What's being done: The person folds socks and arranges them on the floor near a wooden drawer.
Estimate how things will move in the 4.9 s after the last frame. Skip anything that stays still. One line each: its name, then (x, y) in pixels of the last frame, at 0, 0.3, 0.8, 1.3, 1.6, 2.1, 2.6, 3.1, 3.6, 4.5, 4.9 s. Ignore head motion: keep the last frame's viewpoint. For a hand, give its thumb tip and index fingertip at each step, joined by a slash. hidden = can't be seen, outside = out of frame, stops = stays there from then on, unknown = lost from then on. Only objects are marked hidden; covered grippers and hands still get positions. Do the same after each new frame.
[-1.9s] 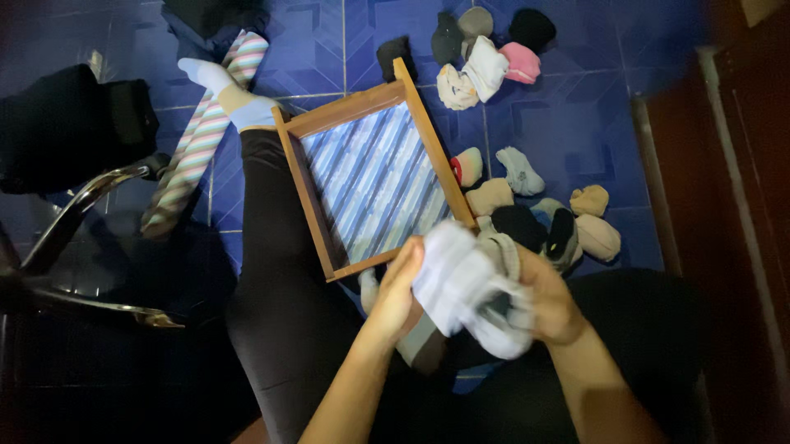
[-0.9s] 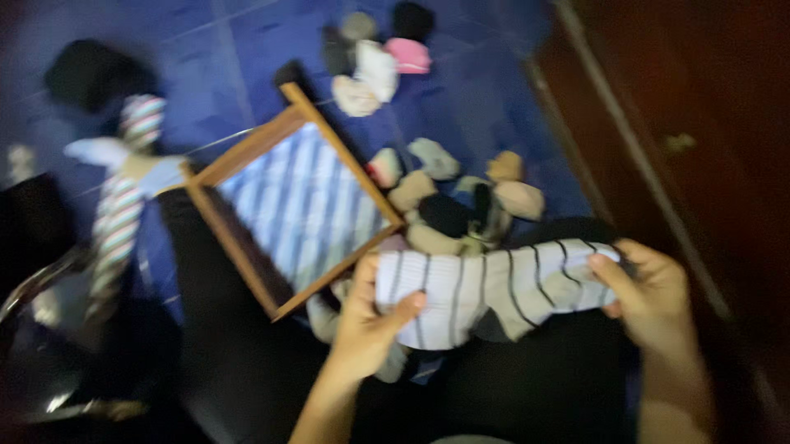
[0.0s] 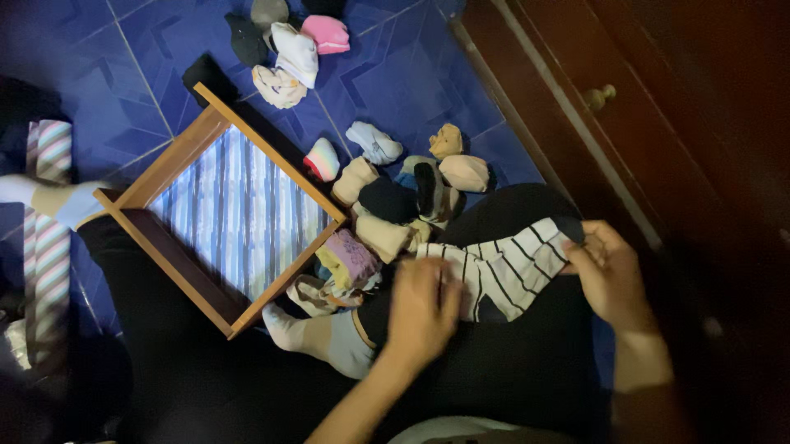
white sock with black stripes: (506, 277) (504, 281) (516, 285) (537, 334) (508, 356) stops
white sock with black stripes: hidden hidden hidden (500, 278) (500, 278) (505, 266) (501, 265) (525, 247) (525, 260) (529, 364) (519, 360)
left hand: (459, 283)/(449, 265) (445, 299)/(434, 284) (444, 291)/(435, 257) (422, 311)/(413, 306) (436, 356)/(420, 324) (438, 272)/(445, 269) (402, 271)/(407, 257) (417, 255)/(430, 253) (414, 264)/(429, 277) (452, 360)/(430, 314) (434, 336)/(431, 321)
right hand: (563, 240)/(563, 229) (565, 253)/(574, 254) (591, 262)/(599, 249) (643, 356)/(652, 311) (599, 340)/(601, 307) (587, 250)/(593, 241) (599, 237)/(591, 253) (637, 230)/(624, 251) (642, 233)/(623, 251) (622, 329)/(635, 303) (596, 345)/(610, 354)

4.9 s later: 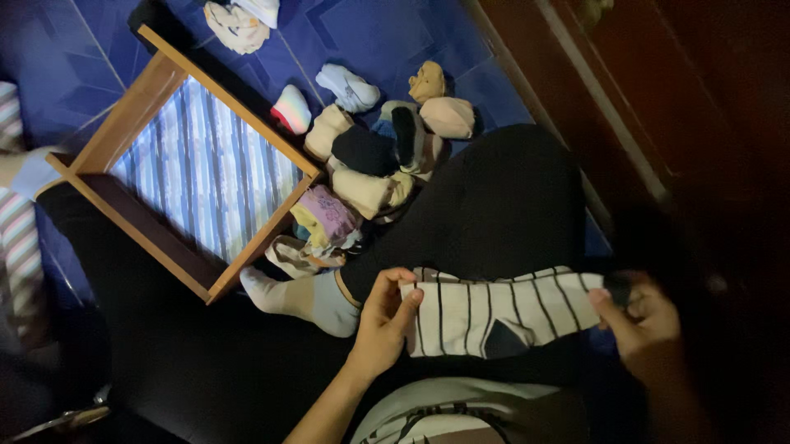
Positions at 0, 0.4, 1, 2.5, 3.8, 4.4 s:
white sock with black stripes: (509, 314) (502, 312) (496, 257) (499, 232) (413, 271) (344, 241)
left hand: (420, 295)/(417, 280) (425, 304)/(414, 299) (505, 346)/(515, 296) (500, 277)/(501, 246) (403, 285)/(413, 246) (355, 241)/(336, 225)
right hand: (591, 295)/(606, 303) (581, 298)/(605, 314) (559, 268)/(563, 250) (520, 248)/(557, 242) (441, 274)/(432, 261) (359, 273)/(345, 232)

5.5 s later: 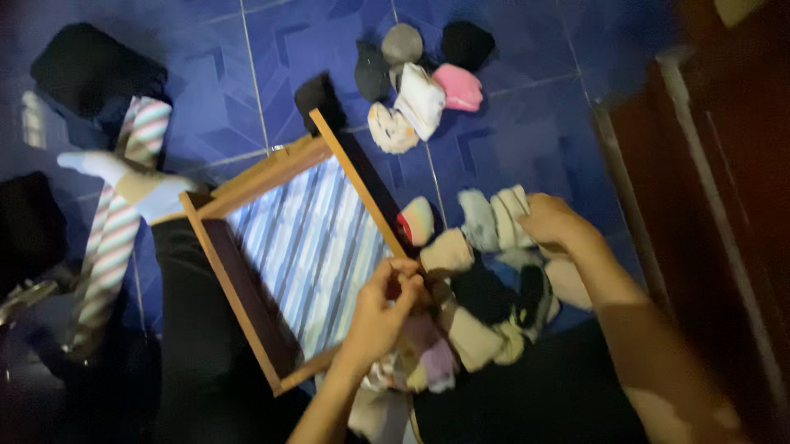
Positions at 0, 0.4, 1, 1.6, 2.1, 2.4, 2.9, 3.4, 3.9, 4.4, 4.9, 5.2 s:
pink and yellow sock: (458, 86) (450, 74) (432, 320) outside outside outside outside outside outside outside outside outside
left hand: (419, 281)/(417, 269) (408, 266)/(409, 261) (454, 313)/(429, 270) (414, 429)/(441, 386) outside/(483, 441) outside/(545, 433) outside outside (563, 425)/(554, 394) outside/(584, 442) (576, 436)/(567, 414) outside
right hand: (525, 215)/(528, 205) (459, 123)/(457, 84) (489, 295)/(475, 287) (556, 367)/(521, 366) outside outside outside outside outside outside outside outside

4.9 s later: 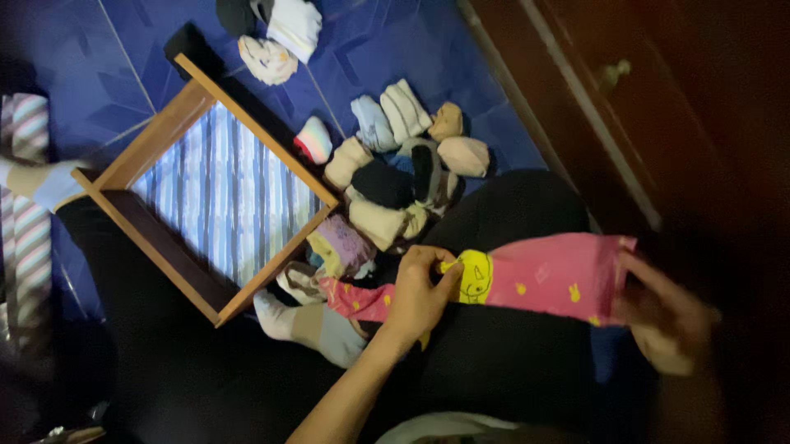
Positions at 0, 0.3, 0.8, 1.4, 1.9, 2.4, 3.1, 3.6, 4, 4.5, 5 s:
pink and yellow sock: (543, 276) (554, 292) (529, 275) (542, 296) (526, 314) (526, 314) (526, 314) (526, 314) hidden hidden hidden
pink and yellow sock: (364, 301) (364, 301) (364, 301) (364, 301) (408, 353) (372, 338) (506, 292) (528, 288) (540, 285) (547, 284) (575, 290)
left hand: (456, 265)/(444, 250) (450, 273)/(443, 264) (463, 286)/(454, 243) (461, 317)/(457, 259) (403, 320)/(402, 297) (390, 325)/(383, 290) (446, 286)/(443, 265) (459, 294)/(429, 266) (464, 282)/(451, 273) (491, 280)/(475, 261) (526, 288)/(500, 265)
right hand: (622, 301)/(625, 259) (666, 298)/(690, 250) (586, 278)/(591, 279) (617, 312)/(672, 280) (594, 314)/(622, 280) (422, 342)/(420, 288) (570, 298)/(584, 264) (605, 284)/(614, 272) (577, 289)/(584, 278) (578, 283)/(598, 273) (591, 291)/(603, 283)

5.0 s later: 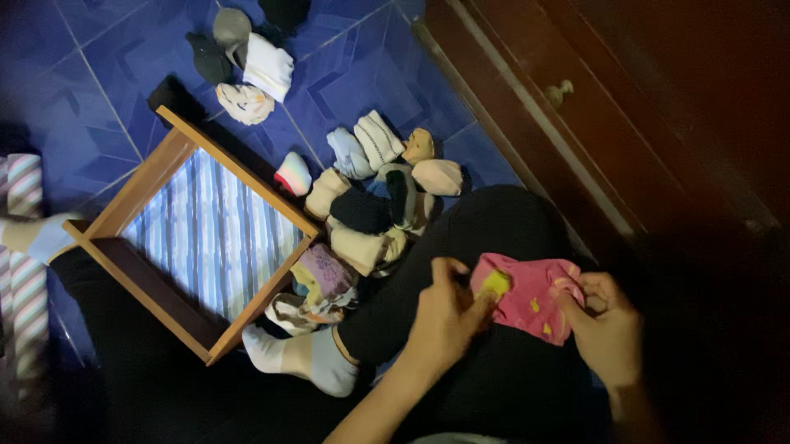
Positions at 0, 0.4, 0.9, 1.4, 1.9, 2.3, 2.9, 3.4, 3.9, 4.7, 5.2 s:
pink and yellow sock: (525, 296) (537, 293) (536, 288) (448, 269) (360, 281) (320, 275) (324, 296) (299, 292) (320, 271) (324, 253) (302, 156)
left hand: (491, 296)/(467, 275) (501, 260)/(493, 252) (509, 275)/(492, 251) (417, 266)/(407, 233) (344, 284)/(347, 256) (310, 292)/(305, 260) (298, 307)/(282, 273) (275, 292)/(245, 291) (272, 293)/(251, 306) (286, 275)/(253, 245) (264, 257)/(256, 246)
right hand: (559, 292)/(570, 284) (559, 298)/(569, 286) (556, 295)/(563, 287) (456, 279)/(455, 264) (355, 307)/(348, 274) (306, 317)/(288, 272) (306, 327)/(274, 288) (273, 326)/(268, 267) (308, 280)/(287, 254) (308, 262)/(304, 237) (270, 120)/(273, 101)

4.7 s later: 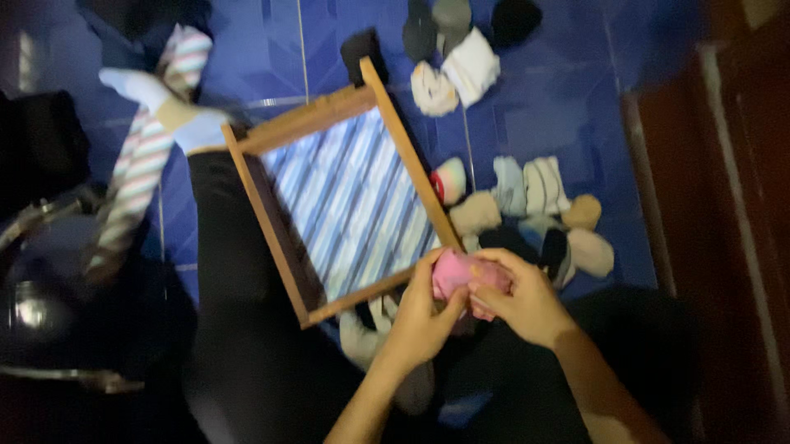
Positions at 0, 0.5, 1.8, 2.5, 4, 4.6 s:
pink and yellow sock: (467, 279) (471, 168) stops
plain white sock: (472, 65) (472, 65) (432, 339) (575, 335) (604, 423) (607, 426)
plain white sock: hidden hidden hidden (511, 404) (530, 342) (530, 342)
left hand: (460, 295)/(440, 250) (420, 256)/(414, 241) (403, 293)/(422, 290) (473, 395)/(490, 359) (565, 422)/(574, 382) (542, 371)/(539, 375)
right hand: (477, 290)/(476, 261) (474, 128)/(486, 112) (443, 335)/(428, 325) (697, 313)/(697, 323) outside outside/(718, 427)

